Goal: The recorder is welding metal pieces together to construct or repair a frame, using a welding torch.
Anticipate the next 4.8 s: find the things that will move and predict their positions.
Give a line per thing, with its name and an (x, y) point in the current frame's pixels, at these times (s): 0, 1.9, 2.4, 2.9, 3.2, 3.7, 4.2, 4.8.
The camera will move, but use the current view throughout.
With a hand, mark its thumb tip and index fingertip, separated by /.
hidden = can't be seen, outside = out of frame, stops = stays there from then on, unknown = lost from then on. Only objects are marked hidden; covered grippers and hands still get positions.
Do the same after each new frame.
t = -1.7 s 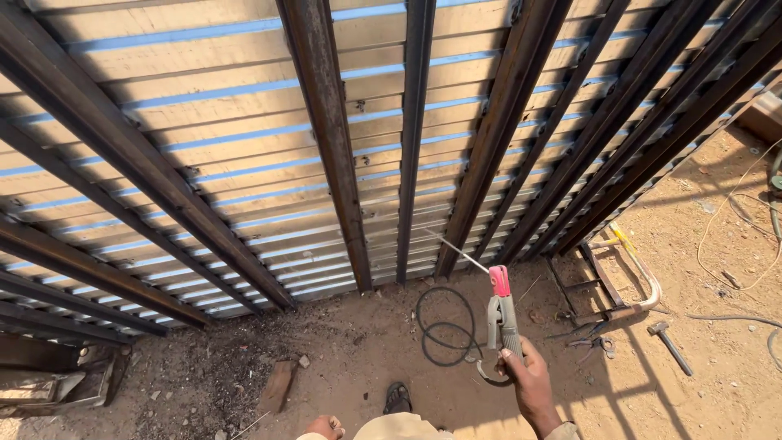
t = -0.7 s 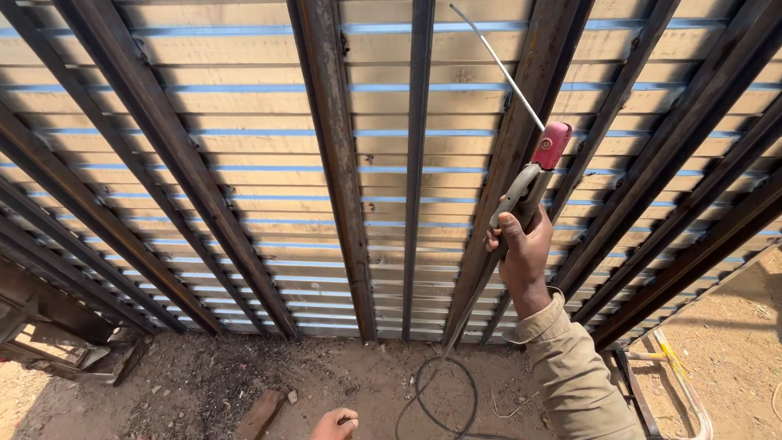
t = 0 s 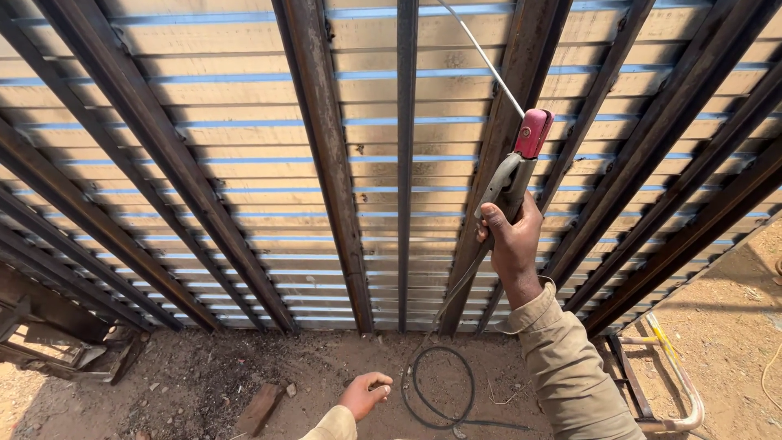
red and grey welding electrode holder with rod: (514, 172) (514, 176) (514, 180) (516, 177) (513, 175) (512, 173) (530, 112) (526, 110)
right hand: (488, 205)/(490, 200) (488, 207)/(490, 205) (488, 210)/(490, 206) (489, 208)/(492, 207) (487, 209)/(490, 207) (485, 204)/(489, 202) (490, 154)/(494, 149) (487, 155)/(492, 147)

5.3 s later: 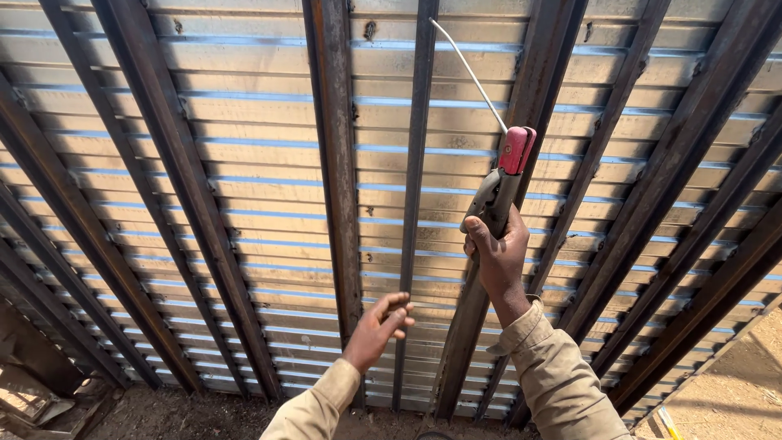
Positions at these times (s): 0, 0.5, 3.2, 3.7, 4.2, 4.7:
red and grey welding electrode holder with rod: (502, 189) (520, 177) outside outside outside outside
left hand: (407, 314)/(410, 301) (509, 192)/(514, 179) outside outside outside outside
right hand: (468, 220)/(474, 217) (488, 198)/(494, 199) outside (762, 300)/(742, 303) outside outside

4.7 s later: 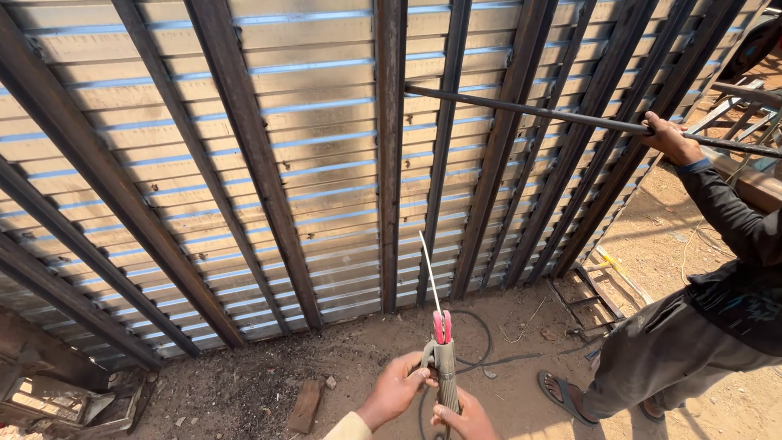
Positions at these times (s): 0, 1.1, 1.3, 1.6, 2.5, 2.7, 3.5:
red and grey welding electrode holder with rod: (445, 356) (422, 65) (415, 91) (414, 93) (413, 102) stops
left hand: (427, 362)/(438, 357) (437, 95)/(424, 75) (429, 119)/(418, 100) (433, 121)/(419, 99) (432, 127)/(438, 135) (431, 127)/(439, 139) (433, 128)/(440, 148)
right hand: (450, 383)/(448, 375) (432, 109)/(440, 86) (420, 125)/(431, 104) (424, 123)/(438, 103) (426, 132)/(436, 105) stops

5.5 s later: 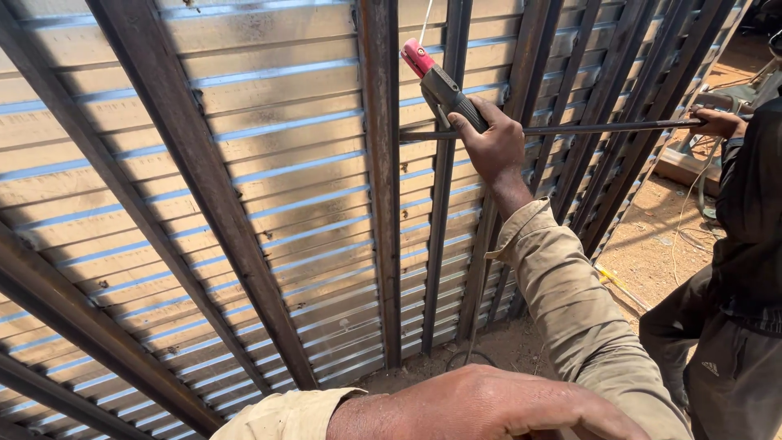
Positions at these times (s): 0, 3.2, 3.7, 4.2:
red and grey welding electrode holder with rod: (444, 90) (451, 100) (453, 97) (464, 93)
right hand: (450, 118)/(464, 100) (465, 126)/(477, 108) (467, 123)/(479, 106) (477, 121)/(489, 104)

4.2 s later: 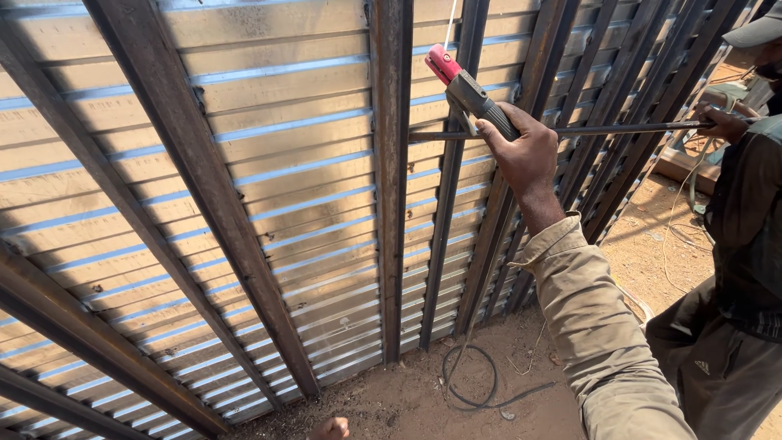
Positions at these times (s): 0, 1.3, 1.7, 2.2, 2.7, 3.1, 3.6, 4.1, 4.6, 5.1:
red and grey welding electrode holder with rod: (467, 93) (440, 200) stops
left hand: (349, 395)/(353, 391) (467, 212)/(466, 213) (464, 213)/(464, 215) (464, 212)/(462, 214) stops
right hand: (479, 122)/(492, 104) (456, 222)/(465, 201) (454, 222)/(463, 202) stops

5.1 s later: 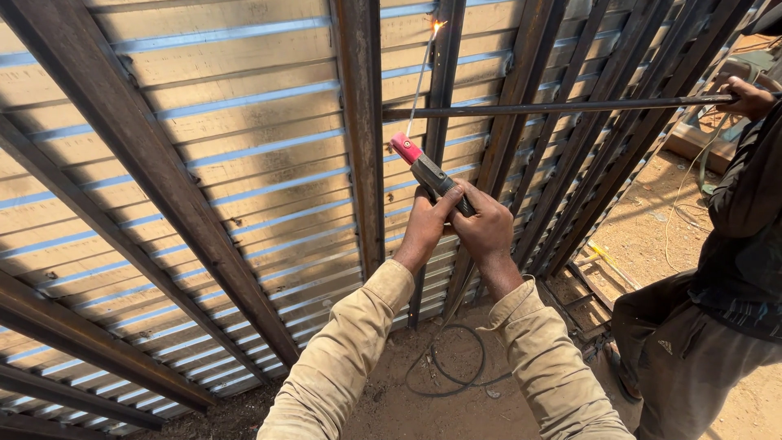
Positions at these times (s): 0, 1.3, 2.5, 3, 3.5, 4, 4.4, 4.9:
red and grey welding electrode holder with rod: (429, 172) (432, 230) (429, 251) stops
left hand: (457, 189)/(454, 192) (460, 246)/(462, 249) (455, 266)/(458, 270) stops
right hand: (447, 200)/(456, 179) (452, 254)/(459, 229) (452, 276)/(454, 252) stops

